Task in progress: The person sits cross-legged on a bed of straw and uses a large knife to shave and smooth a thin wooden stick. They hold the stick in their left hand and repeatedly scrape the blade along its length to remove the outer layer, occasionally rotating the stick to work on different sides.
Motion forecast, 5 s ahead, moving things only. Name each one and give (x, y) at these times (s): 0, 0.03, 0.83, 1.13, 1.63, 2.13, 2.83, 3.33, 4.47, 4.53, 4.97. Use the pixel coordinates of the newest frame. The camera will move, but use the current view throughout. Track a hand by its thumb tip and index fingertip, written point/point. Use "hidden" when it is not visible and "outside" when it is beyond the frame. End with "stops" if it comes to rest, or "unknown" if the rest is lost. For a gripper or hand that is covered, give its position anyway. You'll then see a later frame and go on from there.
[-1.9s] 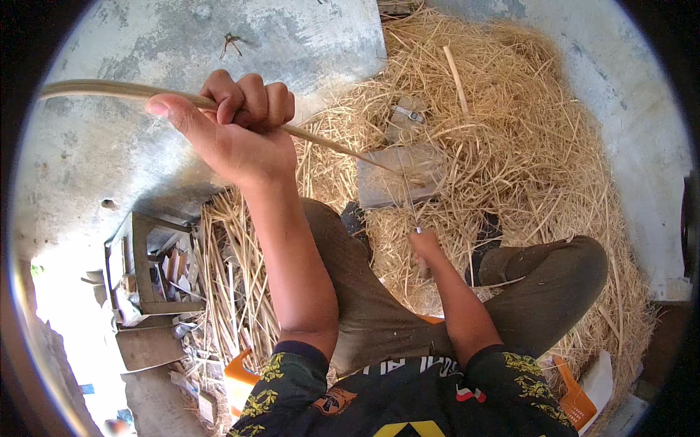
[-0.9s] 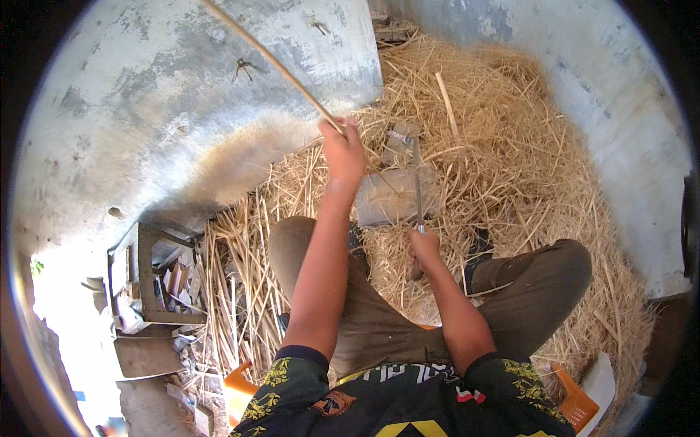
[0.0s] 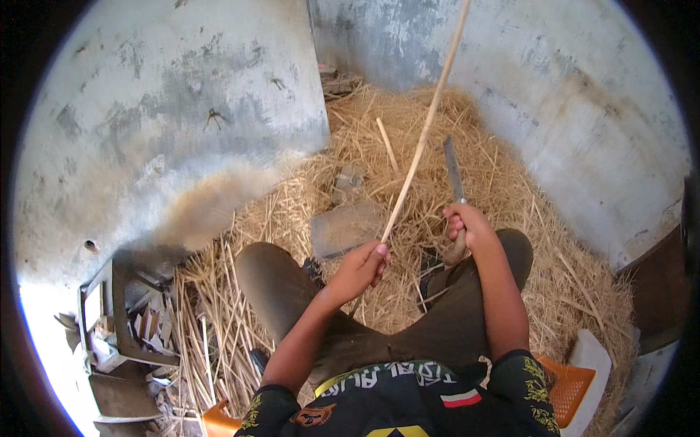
long thin wooden stick: (421, 146) (423, 150) (388, 162) (392, 159) (385, 169) (389, 170) (414, 192) (429, 200) (362, 223) (357, 227) (316, 244)
large knife: (455, 180) (456, 182) (393, 149) (378, 177) (380, 156) (366, 210) (420, 141) (436, 126) (424, 145) (417, 147) (361, 176)
left hand: (385, 246)/(388, 258) (386, 247)/(387, 259) (374, 224)/(374, 237) (380, 222)/(379, 234) (375, 224)/(377, 237) (371, 252)/(371, 266) (388, 261)/(386, 276) (413, 285)/(397, 282) (300, 349)/(337, 262) (258, 386)/(330, 287) unknown
right hand: (447, 206)/(451, 207) (447, 206)/(450, 208) (432, 184)/(439, 182) (424, 189)/(428, 184) (423, 182)/(430, 185) (421, 187)/(429, 184) (401, 182)/(413, 198) (431, 169)/(436, 185) (391, 175)/(388, 190) (381, 180)/(378, 195) (323, 218)/(332, 257)

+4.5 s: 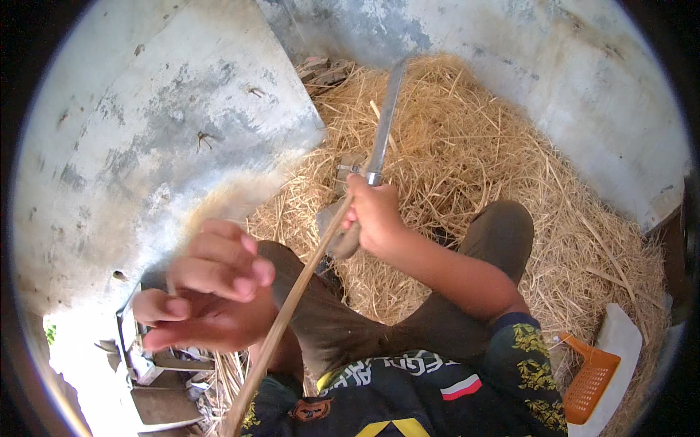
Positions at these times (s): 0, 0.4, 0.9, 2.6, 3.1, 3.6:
long thin wooden stick: (334, 226) (238, 266) (217, 211) hidden (234, 133) (231, 141)
large knife: (384, 131) (307, 181) (348, 109) (325, 164) (309, 148) (312, 181)
right hand: (351, 173)/(351, 190) (276, 230)/(295, 264) (321, 213)/(349, 246) (355, 224)/(369, 232) (337, 209)/(358, 216) (348, 236)/(360, 245)

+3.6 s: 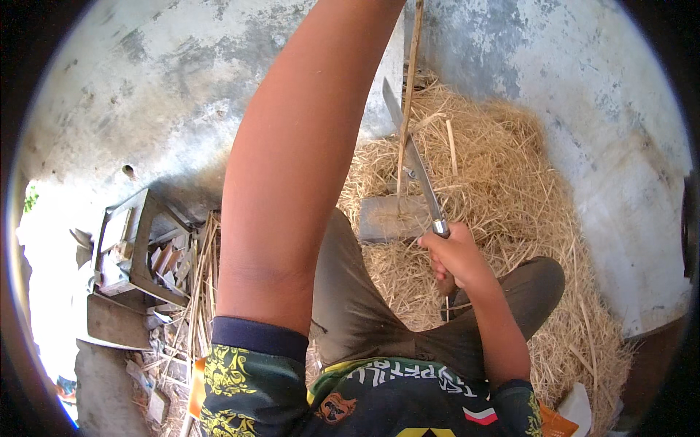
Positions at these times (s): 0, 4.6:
large knife: (419, 169) (403, 159)
right hand: (429, 233)/(439, 246) (395, 211)/(399, 227)

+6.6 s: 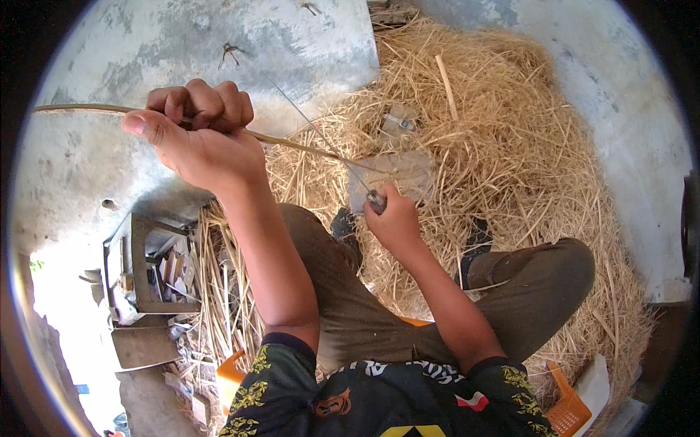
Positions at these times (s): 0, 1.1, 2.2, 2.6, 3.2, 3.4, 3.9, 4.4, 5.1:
long thin wooden stick: (262, 138) (238, 139) (228, 140) (227, 140) (234, 125) (242, 110) (304, 125) (268, 128) (249, 132)
large knife: (334, 151) (331, 155) (369, 165) (389, 186) (399, 190) (389, 162) (365, 154) (335, 154) (338, 157)
left hand: (121, 129)/(185, 118) (107, 117)/(164, 114) (109, 124)/(158, 117) (110, 121)/(156, 119) (119, 107)/(168, 90) (133, 85)/(183, 68) (169, 61)/(255, 91) (127, 110)/(199, 112) (116, 127)/(175, 130)
right hand: (374, 206)/(384, 209) (370, 215)/(380, 210) (395, 220)/(401, 220) (405, 231)/(412, 231) (409, 234)/(416, 240) (395, 210)/(402, 219) (378, 211)/(386, 219) (360, 205)/(368, 211) (359, 211)/(365, 216)

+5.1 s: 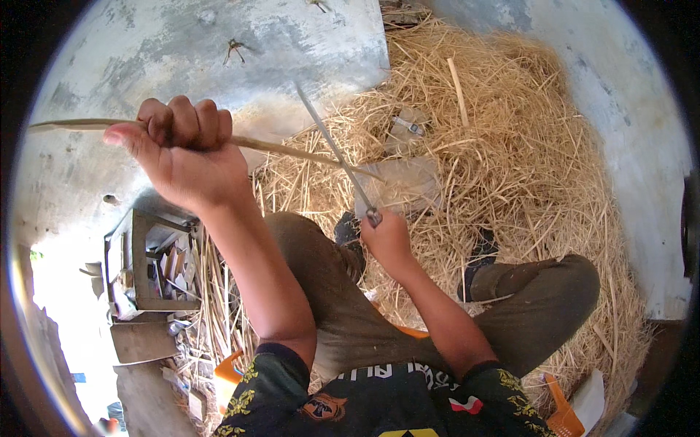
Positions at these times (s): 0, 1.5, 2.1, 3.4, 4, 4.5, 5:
long thin wooden stick: (246, 143) (245, 151) (257, 156) (234, 160) (236, 165) (229, 169) (241, 164)
large knife: (342, 162) (341, 168) (326, 163) (329, 157) (325, 157) (324, 161) (339, 163)
left hand: (102, 141)/(166, 141) (102, 163)/(167, 163) (102, 169)/(177, 163) (102, 160)/(168, 150) (98, 166)/(166, 147) (99, 173)/(167, 151) (99, 165)/(173, 154)
right hand: (363, 219)/(369, 223) (370, 221)/(377, 228) (350, 225)/(357, 225) (351, 227)/(358, 231) (353, 219)/(362, 227) (356, 217)/(365, 221) (356, 223)/(365, 230)

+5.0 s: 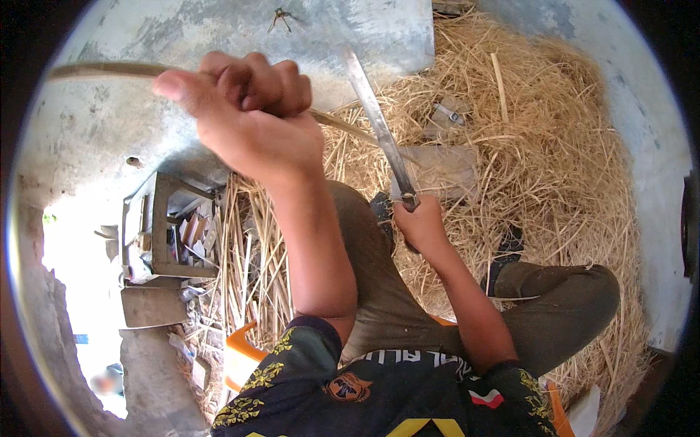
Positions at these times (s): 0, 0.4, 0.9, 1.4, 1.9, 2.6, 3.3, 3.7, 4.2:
long thin wooden stick: (317, 117) (330, 116) (314, 117) (344, 115) (338, 107) (307, 109) (270, 115) (287, 112) (277, 118)
large knife: (386, 140) (404, 148) (379, 141) (387, 143) (408, 139) (481, 79) (417, 129) (446, 158) (415, 126)
left hand: (145, 98)/(236, 98) (146, 100)/(233, 106) (137, 104)/(223, 108) (149, 92)/(245, 106) (157, 86)/(240, 99) (170, 92)/(261, 98) (171, 109)/(284, 114) (196, 105)/(327, 125) (182, 100)/(279, 109)
right hand: (398, 202)/(404, 210) (416, 205)/(423, 210) (397, 204)/(403, 206) (398, 198)/(404, 203) (410, 194)/(417, 205) (443, 199)/(445, 213) (453, 229)/(459, 238) (466, 239)/(473, 250) (435, 220)/(442, 225)

